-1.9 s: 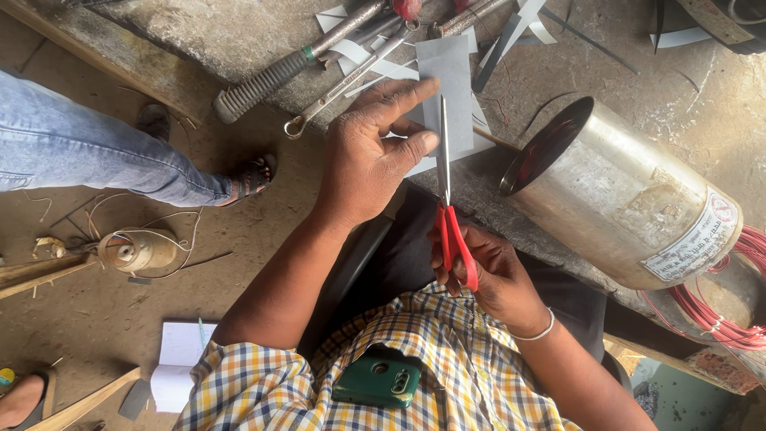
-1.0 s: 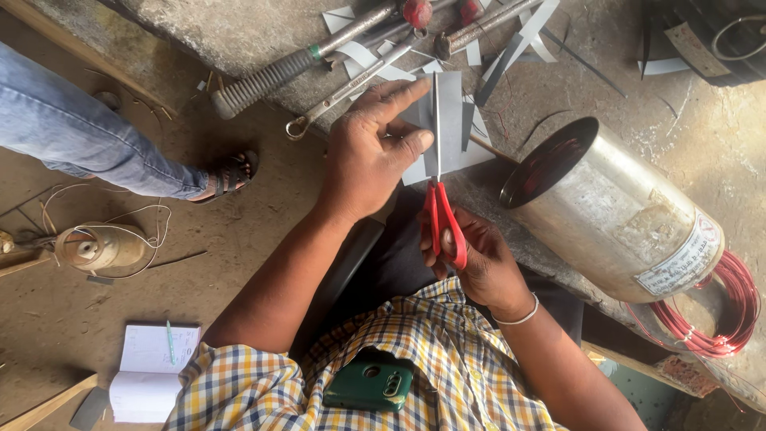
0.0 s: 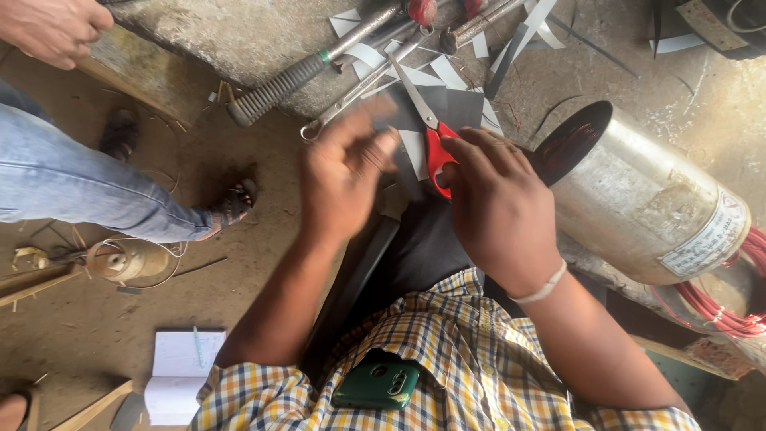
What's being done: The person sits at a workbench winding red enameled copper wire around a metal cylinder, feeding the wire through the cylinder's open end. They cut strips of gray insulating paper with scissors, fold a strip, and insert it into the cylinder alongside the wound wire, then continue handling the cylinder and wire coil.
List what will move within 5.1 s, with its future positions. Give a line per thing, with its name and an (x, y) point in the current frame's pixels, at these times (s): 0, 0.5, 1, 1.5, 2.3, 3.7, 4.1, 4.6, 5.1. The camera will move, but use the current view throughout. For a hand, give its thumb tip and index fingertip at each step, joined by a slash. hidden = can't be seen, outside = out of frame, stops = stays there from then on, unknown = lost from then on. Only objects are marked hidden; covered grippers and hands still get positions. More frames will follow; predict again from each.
red-handled scissors: (436, 129) (416, 186) stops
gray insulating paper strip: (397, 153) (509, 256) (578, 305) (604, 300) (568, 305) hidden hidden hidden hidden
metal cylinder with label: (640, 195) (640, 195) (640, 195) (640, 195) (640, 195) (560, 183) (525, 164) (502, 153) (487, 145)
left hand: (395, 139)/(391, 113) (495, 270)/(500, 237) (565, 326)/(576, 299) (593, 315)/(594, 300) (584, 329)/(590, 307) (455, 101)/(453, 87) (432, 69)/(440, 67) (413, 60)/(423, 58) (404, 58)/(413, 57)
right hand: (446, 174)/(451, 152) (508, 276)/(521, 250) (577, 323)/(600, 298) (598, 320)/(628, 300) (587, 321)/(616, 305) (609, 225)/(618, 223) (589, 210)/(607, 205) (575, 200)/(589, 186) (552, 191)/(563, 177)

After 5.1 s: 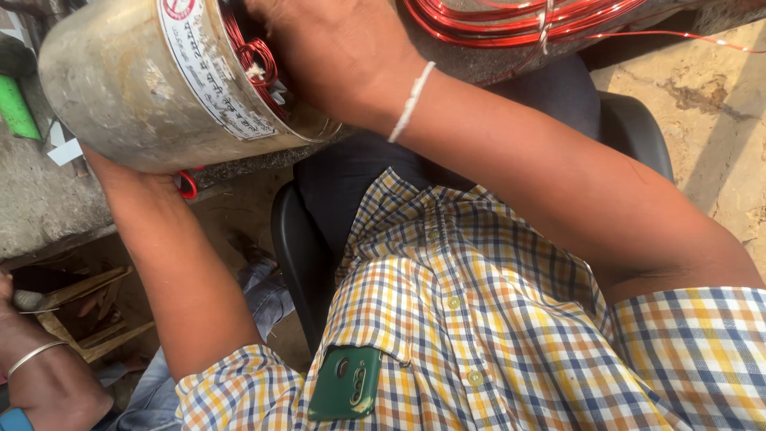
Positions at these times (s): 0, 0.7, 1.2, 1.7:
metal cylinder with label: (180, 78) (186, 75) (191, 81) (205, 65)
left hand: (83, 82)/(111, 53) (86, 82)/(112, 51) (92, 83)/(115, 53) (109, 66)/(147, 45)
right hand: (284, 30)/(259, 6) (280, 28)/(264, 7) (293, 41)/(278, 17) (340, 29)/(326, 2)

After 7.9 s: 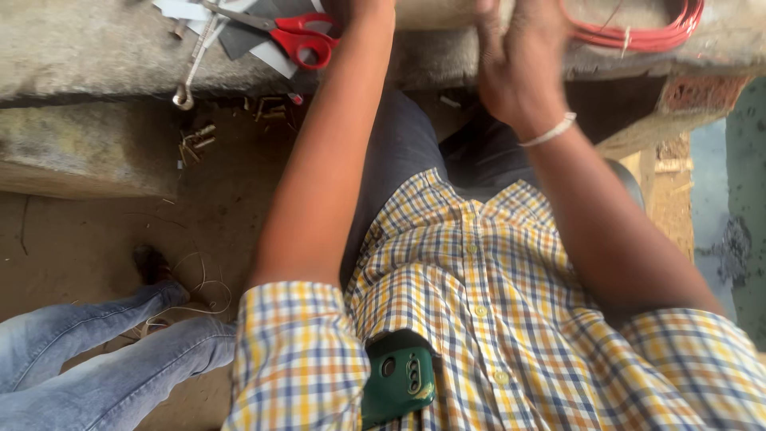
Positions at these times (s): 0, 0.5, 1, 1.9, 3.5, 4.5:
metal cylinder with label: (433, 12) (478, 19) (444, 13) (468, 34) (453, 54) (442, 19)

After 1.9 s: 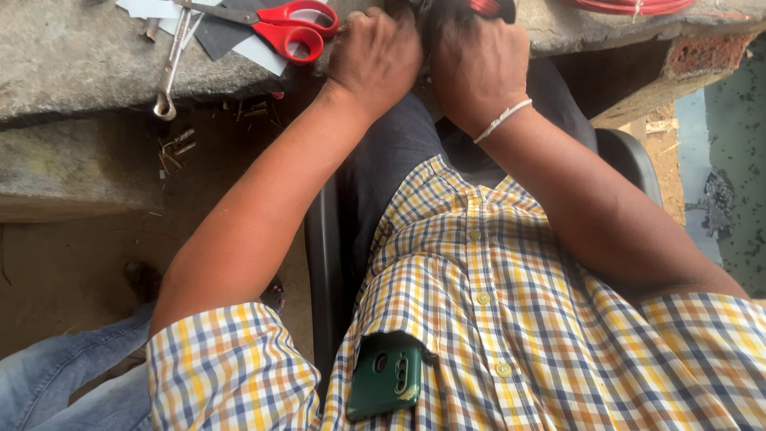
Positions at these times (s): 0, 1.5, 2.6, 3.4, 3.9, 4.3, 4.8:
metal cylinder with label: (461, 7) (447, 29) (431, 2) (353, 32) (357, 32) (402, 54) (460, 74)
right hand: (451, 43)/(450, 47) (444, 31)/(467, 23) outside (477, 11)/outside (477, 15)/outside (492, 64)/outside (496, 34)/outside

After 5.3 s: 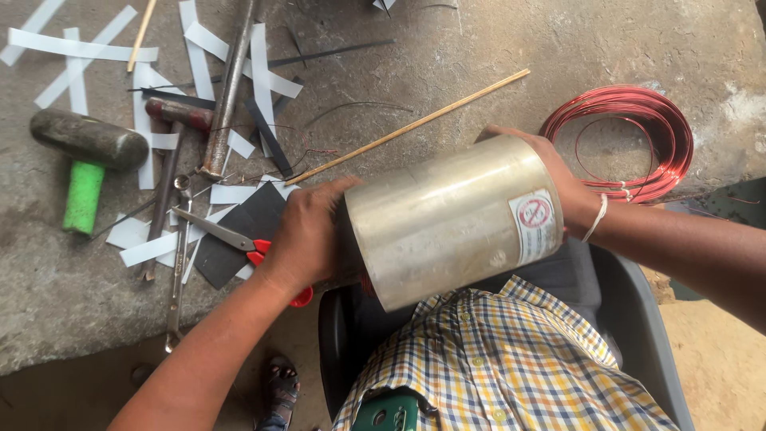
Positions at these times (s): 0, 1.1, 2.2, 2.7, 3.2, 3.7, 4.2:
metal cylinder with label: (452, 223) (395, 196) (563, 213) stops
red copper wire coil: (616, 144) (616, 144) (616, 144) (643, 143) (709, 129) (734, 136) outside
left hand: (366, 223)/(369, 184) (305, 163)/(314, 136) (558, 269)/(573, 254) (587, 153)/(588, 150) (689, 157)/(698, 161) (739, 188)/(729, 180) (741, 164)/(731, 203)
right hand: (474, 181)/(473, 159) (492, 103)/(457, 80) (731, 181)/(732, 172) (721, 202)/(724, 181) (602, 210)/(619, 172) (592, 195)/(596, 196) (743, 146)/(728, 117)

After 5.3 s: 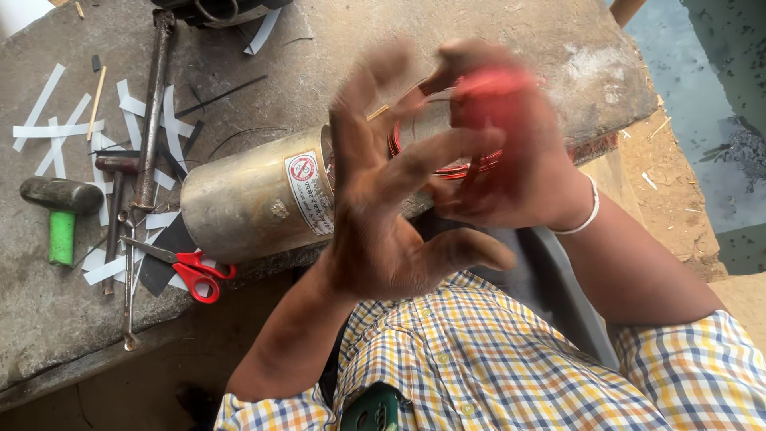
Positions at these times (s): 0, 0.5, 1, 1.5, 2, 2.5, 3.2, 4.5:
red copper wire coil: (488, 126) (420, 150) (430, 141) (439, 148) (430, 175) (430, 177) (453, 208) (469, 104)
left hand: (495, 256)/(487, 147) (378, 213)/(420, 100) (401, 152)/(453, 86) (400, 188)/(456, 100) (422, 245)/(456, 119) (405, 226)/(466, 134) (455, 312)/(547, 227) (488, 162)/(478, 116)
right hand: (430, 199)/(451, 61) (427, 222)/(451, 94) (434, 187)/(456, 105) (510, 282)/(533, 101) (524, 233)/(490, 141) (434, 217)/(442, 130) (724, 128)/(523, 110) (479, 166)/(483, 146)

